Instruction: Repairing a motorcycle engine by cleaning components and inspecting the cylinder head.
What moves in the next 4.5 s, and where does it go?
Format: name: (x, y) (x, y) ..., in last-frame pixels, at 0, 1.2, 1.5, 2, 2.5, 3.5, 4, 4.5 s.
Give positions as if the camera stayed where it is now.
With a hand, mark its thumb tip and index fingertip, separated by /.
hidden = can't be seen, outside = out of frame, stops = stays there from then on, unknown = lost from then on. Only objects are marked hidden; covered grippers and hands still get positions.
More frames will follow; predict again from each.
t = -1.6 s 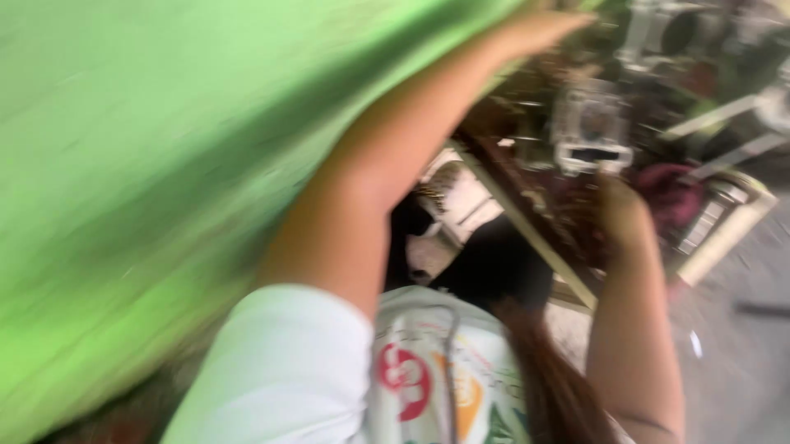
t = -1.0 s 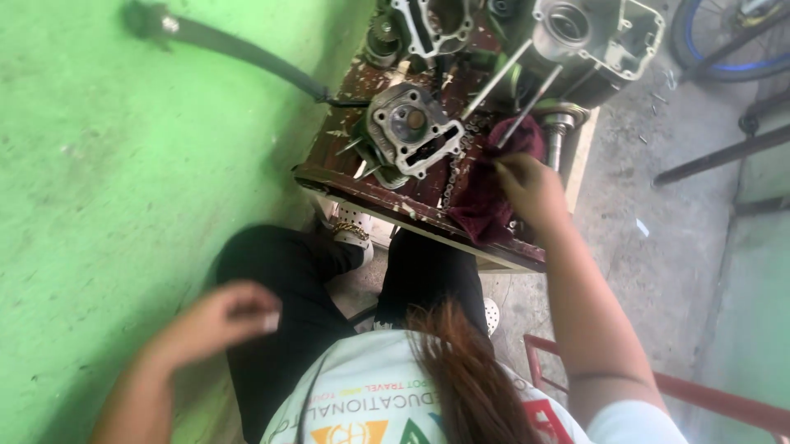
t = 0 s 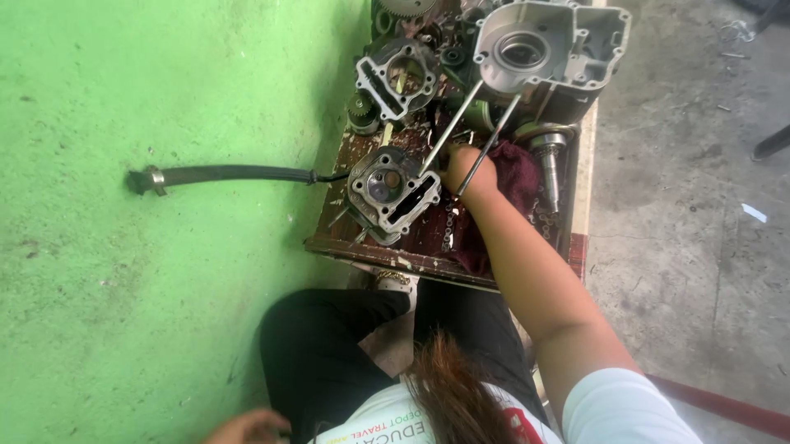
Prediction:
long black cam chain guide: hidden hidden (464, 157) (476, 193) (481, 199) (494, 191) (503, 196) (484, 182)
left hand: (275, 439)/(286, 423) outside outside outside outside outside/(305, 416) (325, 438)/(333, 421) (364, 425)/(362, 421)
right hand: (444, 175)/(452, 155) (442, 161)/(451, 162) (471, 165)/(472, 155) (515, 213)/(512, 204) (517, 216)/(513, 212) (534, 213)/(531, 204) (541, 226)/(540, 218) (497, 232)/(482, 208)

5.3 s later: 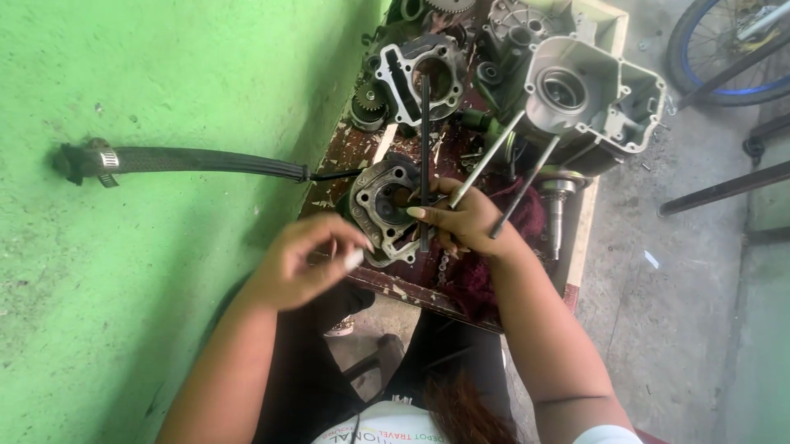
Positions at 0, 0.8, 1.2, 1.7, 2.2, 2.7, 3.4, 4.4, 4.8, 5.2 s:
long black cam chain guide: (425, 154) (425, 103) (447, 123) (420, 123) (350, 96) (354, 70) (385, 67) (399, 50) (413, 63) (408, 74)
silver crankcase half with two long studs: (592, 99) (592, 99) (592, 99) (592, 99) (592, 99) (589, 82) (603, 87) (610, 111) (624, 114) (618, 108)
left hand: (359, 259)/(368, 244) (349, 177)/(344, 148) (317, 180)/(318, 178) (328, 188)/(316, 179) (489, 215)/(506, 137) (507, 180)/(537, 123) (495, 158)/(542, 115) (480, 112)/(541, 55) (528, 137)/(578, 61) (522, 115)/(551, 63)
right hand: (419, 211)/(429, 193) (384, 185)/(390, 163) (380, 206)/(383, 187) (393, 197)/(394, 175) (399, 180)/(401, 172) (384, 175)/(389, 180) (406, 170)/(406, 168) (413, 171)/(419, 146) (423, 173)/(426, 148) (421, 171)/(419, 167)

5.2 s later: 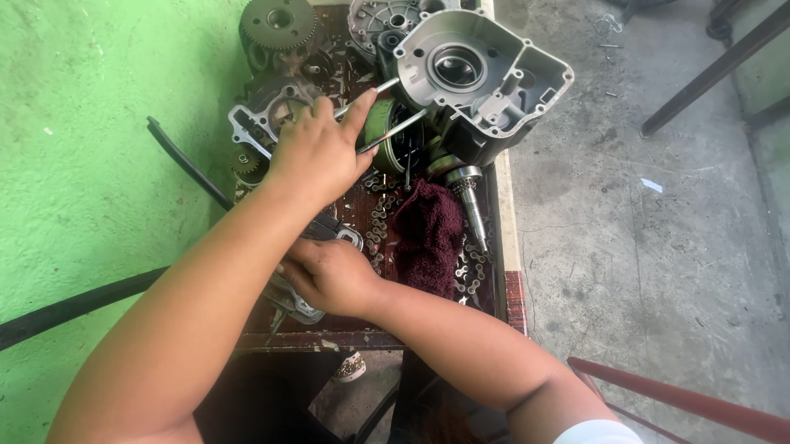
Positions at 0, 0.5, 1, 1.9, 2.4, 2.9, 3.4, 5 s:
long black cam chain guide: (210, 187) (209, 183) (219, 168) (367, 149) (325, 192) (317, 215) (302, 211) (315, 209)
silver crankcase half with two long studs: (481, 78) (452, 62) (457, 61) (407, 57) stops
left hand: (373, 145)/(367, 86) (353, 126)/(338, 72) (372, 139)/(355, 59) (260, 313)/(233, 289) (281, 311)/(242, 279) (290, 309)/(242, 277) (292, 307)/(240, 275) (279, 307)/(236, 278)
right hand: (281, 264)/(283, 258) (286, 269)/(275, 240) (286, 263)/(277, 233) (316, 243)/(327, 224) (311, 255)/(316, 232) (301, 272)/(302, 251) (291, 281)/(293, 262) (306, 279)/(310, 257)

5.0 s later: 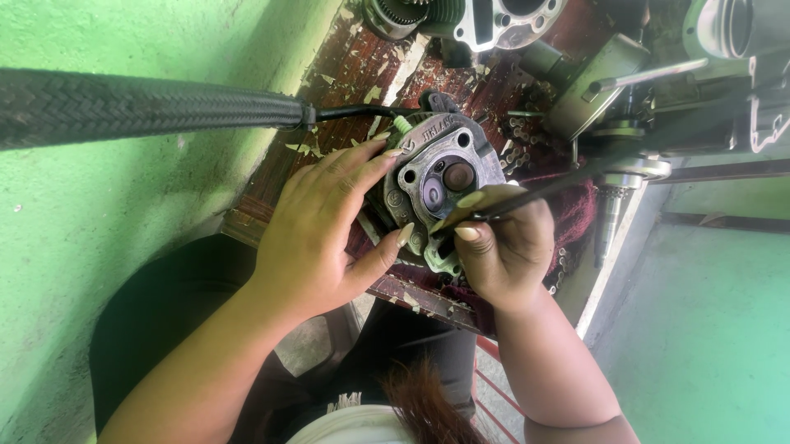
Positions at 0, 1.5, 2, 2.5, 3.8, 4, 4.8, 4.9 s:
long black cam chain guide: (580, 175) (726, 402) outside (778, 97) (772, 95) (762, 107) (757, 100) (756, 89)
left hand: (404, 234)/(387, 157) outside/(25, 405) unknown
right hand: (463, 226)/(483, 202) (752, 411)/outside (782, 353)/outside (611, 120)/(654, 111) (552, 144)/(603, 133) (550, 147)/(598, 136) (547, 144)/(593, 132) (550, 142)/(596, 128)

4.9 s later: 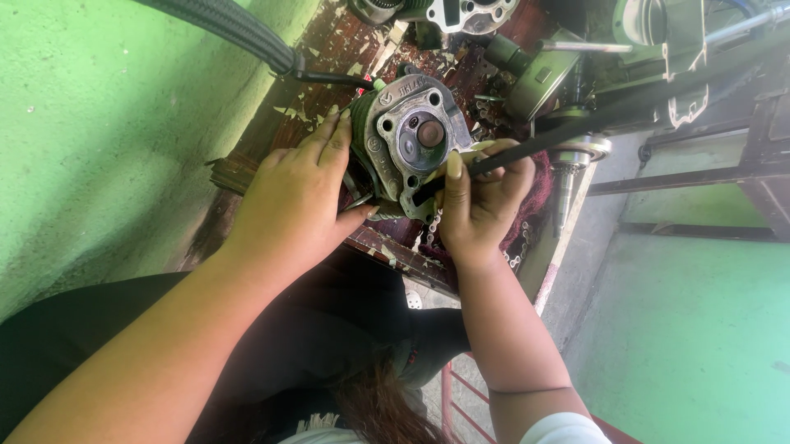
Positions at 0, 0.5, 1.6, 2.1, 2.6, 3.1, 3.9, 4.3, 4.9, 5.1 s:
long black cam chain guide: (592, 122) (580, 128) (591, 101) (610, 152) (597, 132) (588, 108) (590, 121) (570, 127) (550, 117) (551, 121)
right hand: (458, 160)/(489, 149) (447, 164)/(483, 147) (446, 163)/(474, 142) (457, 168)/(501, 157) (442, 177)/(479, 159) (432, 185)/(459, 157) (427, 186)/(442, 159) stops

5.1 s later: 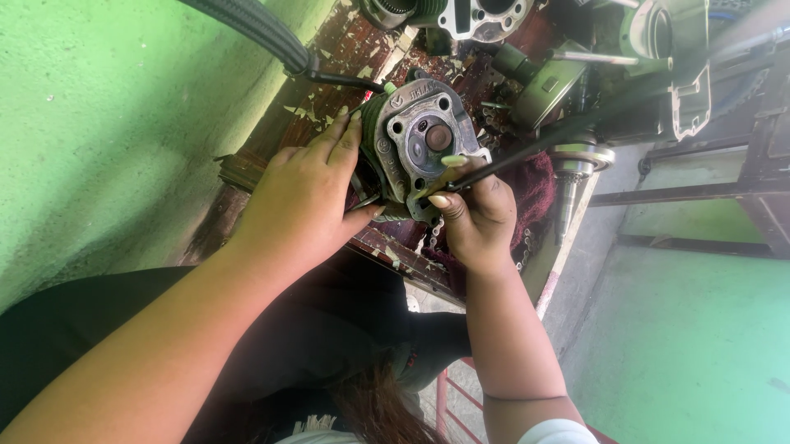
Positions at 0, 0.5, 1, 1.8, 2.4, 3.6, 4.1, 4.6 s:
long black cam chain guide: (562, 133) (561, 127) (579, 156) (565, 134) (567, 129) (589, 110) (554, 99) (552, 108)

